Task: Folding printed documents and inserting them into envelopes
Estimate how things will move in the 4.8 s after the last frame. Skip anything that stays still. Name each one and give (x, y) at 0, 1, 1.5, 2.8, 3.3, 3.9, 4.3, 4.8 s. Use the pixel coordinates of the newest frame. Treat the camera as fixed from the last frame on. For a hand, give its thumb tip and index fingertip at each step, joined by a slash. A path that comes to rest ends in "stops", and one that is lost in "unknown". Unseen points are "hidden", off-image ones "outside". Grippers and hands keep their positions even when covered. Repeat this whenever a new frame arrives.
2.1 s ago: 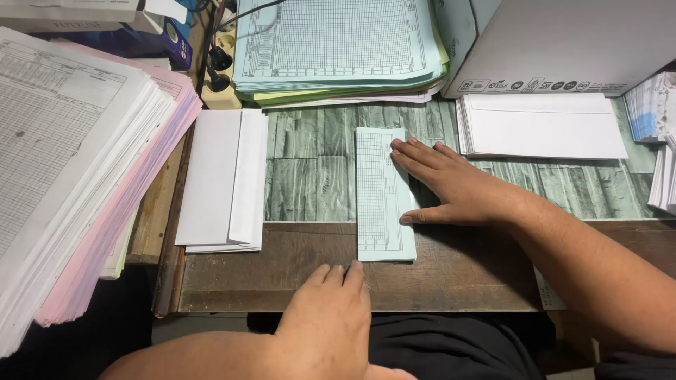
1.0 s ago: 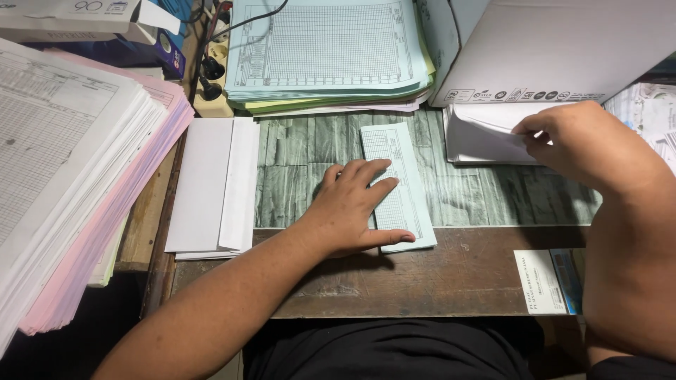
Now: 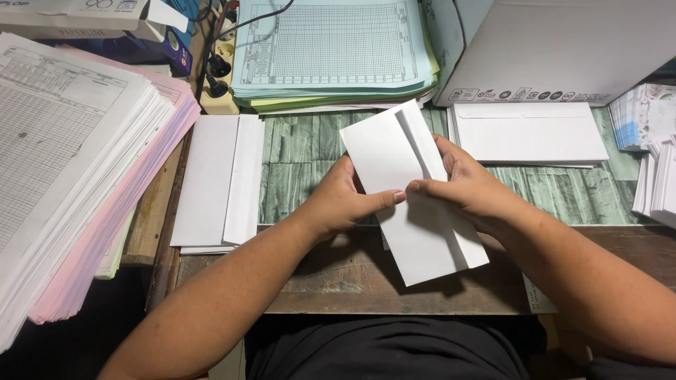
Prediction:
light green printed form: (411, 226) (411, 226) (413, 212) (471, 198) (447, 159) (406, 182) stops
white envelope: (412, 192) (379, 187) (353, 164) (346, 156) (360, 169) (354, 165) (351, 156) (363, 172)
left hand: (399, 197)/(383, 171) (398, 206)/(362, 109) (356, 164)/(331, 96) (358, 162)/(328, 100) (372, 173)/(343, 109) (370, 174)/(341, 105) (368, 168)/(334, 100) (403, 189)/(349, 104)
right hand: (407, 186)/(403, 147) (395, 189)/(391, 170) (416, 175)/(400, 187) (460, 158)/(451, 135) (464, 148)/(418, 118) (408, 178)/(399, 159) (411, 175)/(406, 172) (405, 180)/(404, 156)

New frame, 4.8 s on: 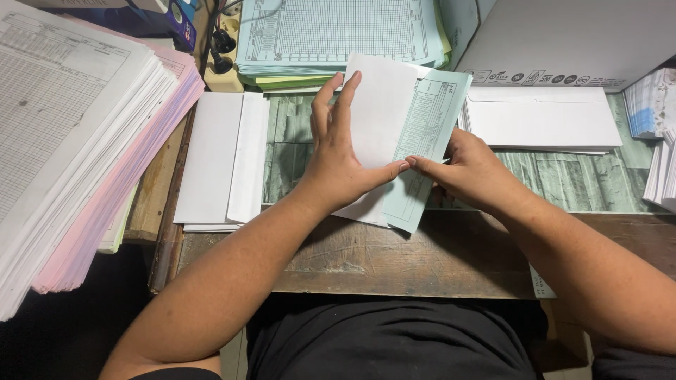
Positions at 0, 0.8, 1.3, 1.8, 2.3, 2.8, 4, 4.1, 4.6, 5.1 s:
light green printed form: (425, 142) (416, 161) hidden hidden hidden hidden hidden hidden hidden hidden
white envelope: (373, 140) (377, 156) (392, 167) (391, 173) (385, 152) (374, 156) (230, 157) (232, 156) (223, 156) (223, 156)
light green printed form: (338, 23) (338, 23) (338, 23) (338, 23) (338, 23) (338, 23) (338, 23) (338, 23) (335, 17) (352, 111)
left hand: (410, 168)/(358, 78) (360, 129)/(352, 77) (395, 153)/(373, 93) (412, 171)/(374, 96) (392, 140)/(359, 100) (395, 152)/(334, 80) (268, 158)/(207, 103) (268, 157)/(208, 102) (266, 157)/(204, 104) (338, 139)/(302, 158)
right hand: (412, 159)/(412, 136) (422, 145)/(415, 144) (409, 149)/(402, 153) (412, 149)/(399, 150) (426, 130)/(439, 102) (438, 143)/(387, 157) (413, 74)/(404, 56) (406, 77)/(394, 54) (409, 63)/(403, 63) (390, 207)/(390, 200)

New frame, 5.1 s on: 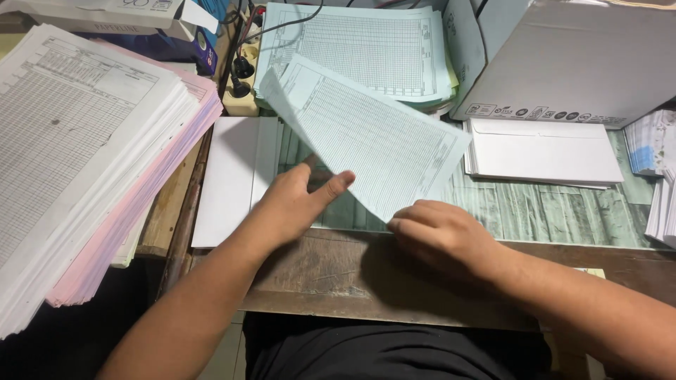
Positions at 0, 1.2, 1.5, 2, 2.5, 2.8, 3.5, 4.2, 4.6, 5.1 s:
light green printed form: (364, 142) (372, 181) (396, 211) (383, 188) (368, 189) stops
left hand: (352, 171)/(313, 183) (417, 262)/(434, 207) (415, 245)/(409, 182) (393, 210)/(391, 168) (391, 221)/(380, 161) (392, 223)/(381, 161) unknown
right hand: (398, 235)/(397, 227) (469, 169)/(465, 137) (476, 177)/(483, 116) (472, 156)/(472, 134) (415, 205)/(412, 172) (407, 212)/(405, 179) (398, 211)/(395, 177) (396, 217)/(395, 177) (397, 236)/(395, 177) (398, 245)/(394, 177)

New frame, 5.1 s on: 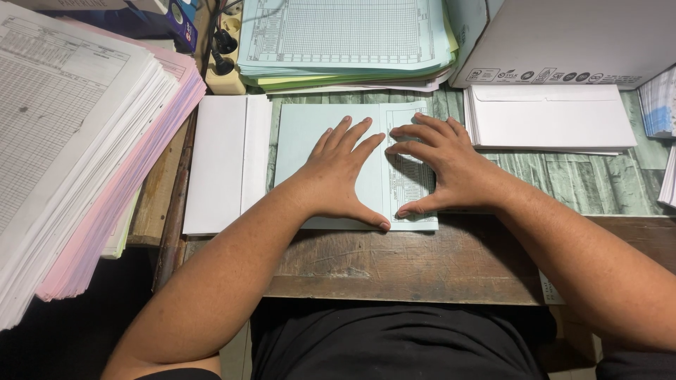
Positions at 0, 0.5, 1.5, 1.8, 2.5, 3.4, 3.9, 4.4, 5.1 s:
light green printed form: (359, 166) (359, 166) (359, 166) (359, 166) (355, 166) (356, 166) (357, 164) (359, 160) (383, 138)
right hand: (397, 223)/(391, 153) (396, 222)/(388, 150) (395, 224)/(386, 151) (391, 210)/(390, 136) (400, 209)/(415, 154) (425, 283)/(427, 230) (399, 155)/(411, 115) (423, 149)/(459, 87) (438, 163)/(445, 148)

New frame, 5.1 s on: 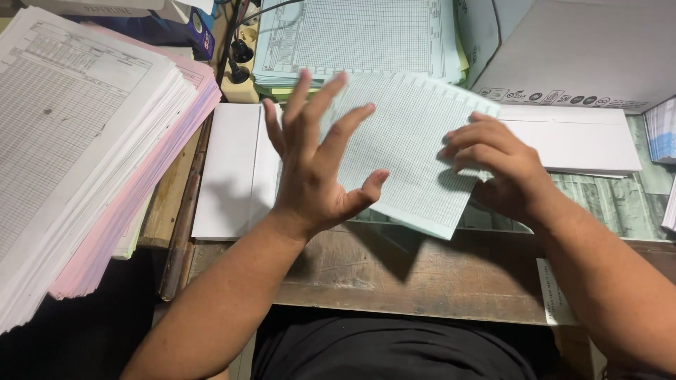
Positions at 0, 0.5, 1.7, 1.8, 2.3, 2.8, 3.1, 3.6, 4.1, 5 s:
light green printed form: (393, 153) (389, 175) (378, 188) (378, 188) (374, 189) stops
left hand: (388, 175)/(371, 111) (374, 190)/(381, 163) (386, 194)/(388, 147) (389, 211)/(389, 163) (386, 208)/(378, 156) (384, 204)/(383, 156) (382, 201)/(384, 157) (383, 202)/(381, 156) (383, 204)/(380, 156) (384, 204)/(385, 164)
right hand: (446, 181)/(454, 166) (449, 192)/(432, 186) (408, 207)/(401, 175) (406, 209)/(399, 176) (410, 201)/(410, 153) (406, 200)/(407, 153) (408, 200)/(411, 151) (411, 209)/(411, 154) (412, 212)/(414, 153) (410, 222)/(410, 157)

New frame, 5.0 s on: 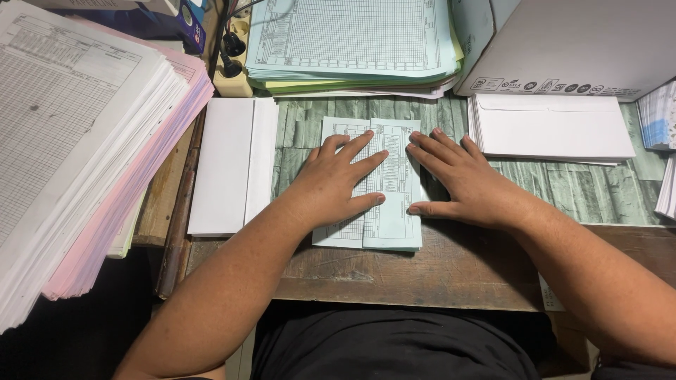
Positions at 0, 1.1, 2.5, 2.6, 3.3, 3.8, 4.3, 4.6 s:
light green printed form: (370, 184) (369, 183) (370, 183) (370, 183) (445, 126) (382, 179) (407, 177) (408, 180)
left hand: (382, 197)/(382, 156) (383, 246)/(385, 151) (397, 185)/(384, 131) (384, 181)/(380, 131) (319, 93)/(315, 68) (351, 156)/(334, 117) (380, 172)/(399, 159) (392, 180)/(395, 159)
right hand: (408, 214)/(406, 149) (432, 332)/(416, 255) (412, 184)/(434, 111) (411, 184)/(433, 110) (449, 150)/(462, 128) (440, 189)/(412, 177) (428, 188)/(412, 176) (434, 190)/(414, 156)

